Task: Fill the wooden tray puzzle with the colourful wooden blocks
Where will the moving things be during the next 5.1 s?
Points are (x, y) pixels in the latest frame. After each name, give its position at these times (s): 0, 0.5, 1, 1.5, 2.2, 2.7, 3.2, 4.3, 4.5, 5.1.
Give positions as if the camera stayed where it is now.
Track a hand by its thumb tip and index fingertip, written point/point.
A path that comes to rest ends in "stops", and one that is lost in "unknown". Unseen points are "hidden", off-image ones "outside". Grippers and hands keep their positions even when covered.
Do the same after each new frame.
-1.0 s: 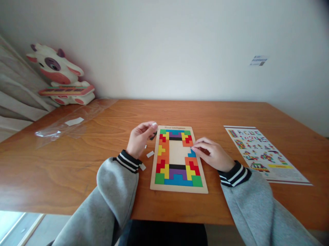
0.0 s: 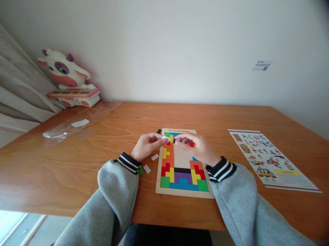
white rectangular block: (166, 139) (178, 141) (192, 130) (194, 129) (195, 134) (192, 137) stops
red Z-shaped block: (140, 146) (140, 146) (140, 145) (144, 142) (186, 149) (192, 154) stops
left hand: (168, 141)/(166, 141) (163, 151)/(164, 143) (142, 149)/(141, 143) (143, 145)/(144, 143) (184, 148)/(184, 151) (190, 154)/(192, 154) (182, 157)/(197, 156) (156, 139)/(157, 134) (152, 140)/(153, 135) (148, 138)/(151, 135)
right hand: (177, 143)/(174, 140) (181, 142)/(180, 142) (195, 132)/(194, 133) (197, 132)/(196, 132) (197, 136)/(196, 137) (194, 138)/(194, 140) stops

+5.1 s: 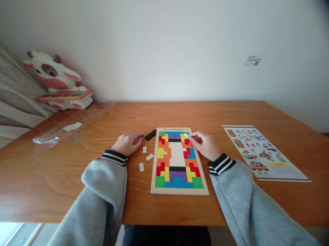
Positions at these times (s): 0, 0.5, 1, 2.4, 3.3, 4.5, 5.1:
purple T-shaped block: (140, 137) (140, 137) (140, 137) (142, 139) (139, 138) (181, 148) (182, 148)
left hand: (142, 138)/(145, 136) (163, 159)/(173, 153) (145, 137)/(148, 132) (150, 140)/(150, 135) (145, 140)/(144, 136) (183, 146)/(182, 147) (182, 153)/(185, 154)

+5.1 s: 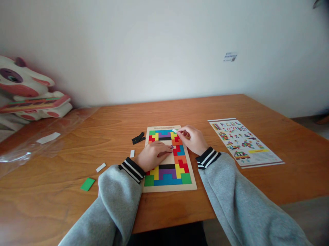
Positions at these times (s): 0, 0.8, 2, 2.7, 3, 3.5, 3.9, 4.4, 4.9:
white rectangular block: (175, 131) (175, 131) (169, 136) (168, 142) (166, 142) (162, 146) stops
left hand: (170, 153)/(174, 153) (167, 153)/(171, 150) (140, 147)/(143, 143) (147, 153)/(149, 149) (147, 153)/(150, 149) (147, 153)/(150, 150) (144, 150)/(147, 149) (133, 156)/(134, 148) (132, 155)/(134, 149)
right hand: (177, 133)/(178, 134) (178, 133)/(178, 134) (174, 139)/(174, 140) (171, 143)/(169, 143) (170, 144)/(167, 145) (169, 147)/(164, 150) (167, 149)/(161, 148) (169, 151)/(160, 148) (172, 144)/(163, 138)

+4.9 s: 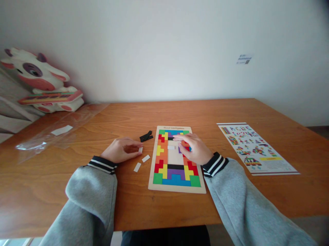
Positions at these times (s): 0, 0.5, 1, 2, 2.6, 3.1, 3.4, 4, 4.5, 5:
white rectangular block: (140, 150) (141, 144) (169, 151) (176, 149) (172, 151) stops
white rectangular block: (145, 159) (145, 159) (145, 159) (145, 159) (145, 159) (145, 159) (145, 151) (173, 151) (175, 150) (176, 148)
left hand: (140, 152)/(142, 146) (141, 145)/(143, 142) (164, 156)/(168, 154) (164, 159)/(170, 156) (164, 159)/(171, 155) (146, 161)/(144, 151) (146, 153)/(150, 149) (172, 153)/(174, 153) (172, 154)/(174, 154) (173, 153)/(175, 147)
right hand: (180, 145)/(172, 138) (183, 140)/(177, 136) (172, 156)/(168, 150) (175, 145)/(175, 145) (175, 147)/(174, 143) (179, 140)/(176, 139) (181, 137)/(179, 137) (182, 135)/(180, 135) (179, 140)/(176, 140) (176, 152)/(174, 143)

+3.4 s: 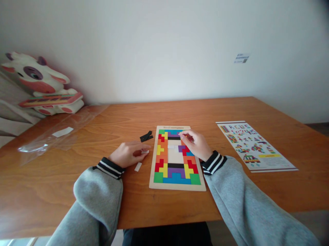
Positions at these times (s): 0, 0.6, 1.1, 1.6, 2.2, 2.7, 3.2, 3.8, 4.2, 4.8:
white rectangular block: (145, 151) (173, 150) (175, 149) stops
long black bar block: (147, 135) (147, 135) (147, 135) (147, 135) (147, 135) (147, 135) (147, 138) (148, 139) (145, 137) (174, 141)
left hand: (146, 153)/(150, 149) (172, 152)/(174, 152) (172, 153)/(174, 153) (173, 152)/(175, 146) (172, 151)/(173, 144) (147, 132)/(145, 130) (149, 140)/(150, 136) (148, 141)/(152, 139) (149, 138)/(151, 137) (175, 151)/(176, 141)
right hand: (181, 136)/(179, 136) (182, 134)/(180, 135) (178, 140)/(176, 140) (176, 152)/(174, 143) (176, 152)/(174, 143) (179, 142)/(177, 138) (181, 137)/(179, 136) (182, 137)/(180, 135) (181, 138)/(179, 136) (179, 140)/(177, 139)

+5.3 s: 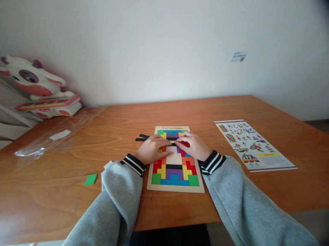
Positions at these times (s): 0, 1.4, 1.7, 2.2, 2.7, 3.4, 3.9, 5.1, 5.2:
long black bar block: (141, 139) (143, 141) (169, 148) (179, 160) (177, 159) (176, 158) (175, 155) stops
left hand: (172, 153)/(173, 145) (141, 142)/(145, 140) (165, 150)/(167, 150) (176, 161)/(173, 160) (175, 160)/(171, 159) (175, 160)/(172, 161) (175, 156)/(174, 157) (164, 147)/(164, 146) (154, 144)/(153, 143)
right hand: (176, 143)/(175, 143) (181, 136)/(179, 134) (181, 135)/(179, 133) (180, 137)/(178, 135) (179, 137)/(177, 135) (180, 137)/(178, 135) (178, 140)/(174, 139) stops

